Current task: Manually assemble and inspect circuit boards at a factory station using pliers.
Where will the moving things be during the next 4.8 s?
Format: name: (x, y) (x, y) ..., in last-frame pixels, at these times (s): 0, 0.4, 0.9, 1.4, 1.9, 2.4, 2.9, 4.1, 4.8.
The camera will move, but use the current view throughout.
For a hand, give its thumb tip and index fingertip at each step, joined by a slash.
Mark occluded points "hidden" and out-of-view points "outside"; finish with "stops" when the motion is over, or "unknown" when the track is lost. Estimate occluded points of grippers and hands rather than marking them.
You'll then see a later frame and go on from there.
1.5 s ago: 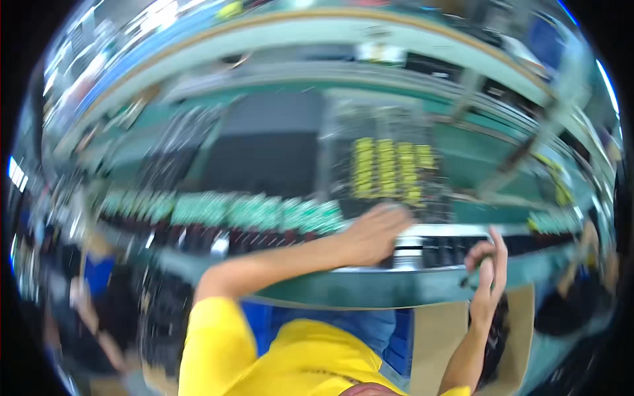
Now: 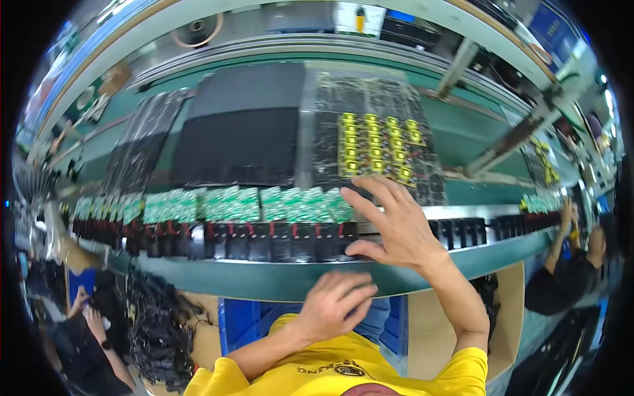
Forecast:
bunch of black housings with green circuit boards: (327, 224) (309, 225) (304, 227) (315, 225) (234, 230) (232, 223) stops
black plastic device casing: hidden hidden hidden hidden hidden hidden outside outside (480, 284)
left hand: (364, 297)/(373, 282) (341, 297)/(348, 292) (338, 290)/(345, 284) (342, 289)/(347, 284) (339, 290)/(345, 285) (334, 291)/(340, 286) (339, 293)/(348, 288) (290, 270)/(299, 264) (396, 290)/(401, 238)
right hand: (342, 248)/(345, 194) (297, 229)/(291, 179) (295, 228)/(296, 183) (313, 227)/(309, 188) (230, 225)/(231, 185) (294, 210)/(294, 147) (427, 243)/(431, 221) outside (503, 300)/(481, 263)

